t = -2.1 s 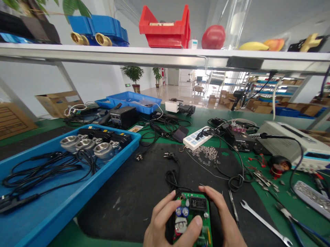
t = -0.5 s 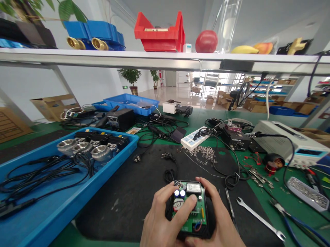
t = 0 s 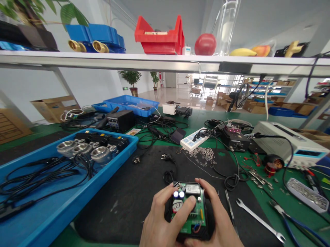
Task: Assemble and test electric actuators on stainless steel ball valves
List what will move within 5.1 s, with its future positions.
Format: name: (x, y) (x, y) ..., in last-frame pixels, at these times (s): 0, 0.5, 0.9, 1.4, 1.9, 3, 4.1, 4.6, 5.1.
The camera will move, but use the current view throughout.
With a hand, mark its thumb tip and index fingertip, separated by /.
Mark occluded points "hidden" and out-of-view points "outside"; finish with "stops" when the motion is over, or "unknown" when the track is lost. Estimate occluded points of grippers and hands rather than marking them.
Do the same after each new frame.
black valve actuator with exposed green circuit board: (188, 209) (187, 209) (187, 209) (188, 208) (188, 209) (188, 206) (188, 208) (188, 208) (188, 217)
left hand: (185, 221)/(191, 201) (184, 220)/(191, 201) (183, 219)/(191, 201) (184, 220)/(190, 201) (182, 219)/(192, 202) (180, 220)/(190, 198) (183, 216)/(193, 201) (181, 219)/(191, 201) (184, 232)/(177, 212)
right hand: (188, 245)/(200, 184) (187, 245)/(200, 183) (188, 245)/(199, 183) (188, 245)/(200, 183) (187, 244)/(200, 183) (188, 237)/(200, 181) (187, 243)/(201, 183) (187, 243)/(200, 183) outside/(201, 188)

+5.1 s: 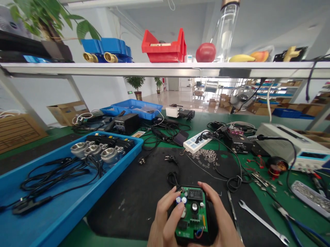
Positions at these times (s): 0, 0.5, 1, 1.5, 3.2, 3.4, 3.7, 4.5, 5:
black valve actuator with exposed green circuit board: (191, 213) (191, 219) (191, 215) (191, 222) (193, 217) (194, 210) (195, 200) (202, 178) (204, 168)
black power plug with cord: (170, 158) (170, 158) (170, 158) (170, 158) (170, 158) (170, 160) (186, 143) (193, 141) (192, 141)
left hand: (187, 226)/(181, 207) (180, 217)/(177, 202) (189, 225)/(194, 216) (176, 222)/(181, 213) (187, 222)/(179, 187) unknown
right hand: (190, 246)/(203, 187) (195, 242)/(203, 192) (195, 236)/(203, 190) outside/(205, 195) (180, 166)/(183, 163) (172, 161)/(175, 158) (183, 146)/(183, 147) (193, 143)/(196, 141) (192, 143)/(195, 141)

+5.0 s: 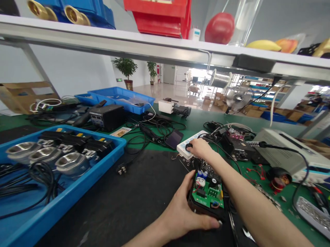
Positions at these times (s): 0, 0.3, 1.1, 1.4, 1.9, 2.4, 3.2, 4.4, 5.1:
black valve actuator with exposed green circuit board: (207, 192) (206, 202) (211, 189) (210, 190) (187, 195) (196, 191) (202, 198) (200, 197) (199, 196)
left hand: (218, 232)/(200, 171) outside/(203, 172) (193, 193)/(189, 179) outside/(199, 179) (178, 221)/(188, 172) (185, 185)/(194, 174) (212, 238)/(200, 184) (201, 219)/(191, 180) (200, 214)/(191, 179)
right hand: (188, 149)/(192, 145) (188, 148)/(191, 145) (231, 200)/(215, 177) (212, 213)/(216, 191) (206, 222)/(214, 192) (208, 213)/(207, 199) (209, 223)/(215, 204) (211, 218)/(215, 198) (211, 219)/(216, 197)

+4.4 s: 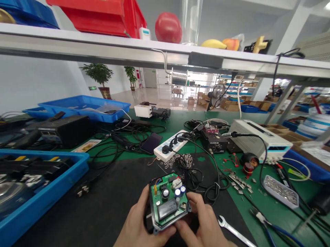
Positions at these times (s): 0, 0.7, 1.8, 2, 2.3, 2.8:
black valve actuator with exposed green circuit board: (168, 202) (167, 201) (167, 200) (168, 200) (170, 203) (170, 218)
left hand: (170, 226)/(161, 185) (169, 220)/(160, 184) (171, 219)/(161, 185) (171, 219)/(161, 185) (171, 226)/(160, 185) (180, 244)/(159, 191)
right hand: (179, 221)/(183, 199) (180, 222)/(185, 198) (181, 222)/(184, 197) (181, 222)/(184, 196) (188, 219)/(188, 199) (180, 220)/(178, 210)

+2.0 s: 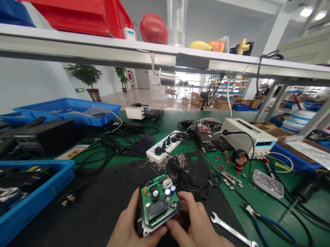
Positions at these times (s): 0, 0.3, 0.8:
black valve actuator with exposed green circuit board: (159, 202) (161, 205) (160, 220)
left hand: (162, 221)/(152, 187) (163, 228)/(151, 188) (171, 245)/(149, 194)
right hand: (173, 223)/(176, 197) (179, 220)/(180, 199) (169, 221)/(167, 211)

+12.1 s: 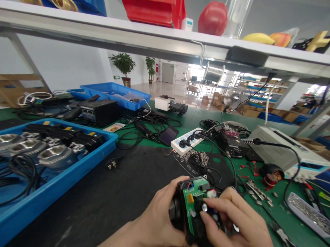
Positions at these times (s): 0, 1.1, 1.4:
black valve actuator with exposed green circuit board: (197, 207) (210, 195) (200, 196)
left hand: (192, 246)/(190, 180) (212, 234)/(208, 172) (201, 234)/(199, 172)
right hand: (207, 211)/(205, 203) (225, 193)/(221, 185) (218, 202)/(209, 194)

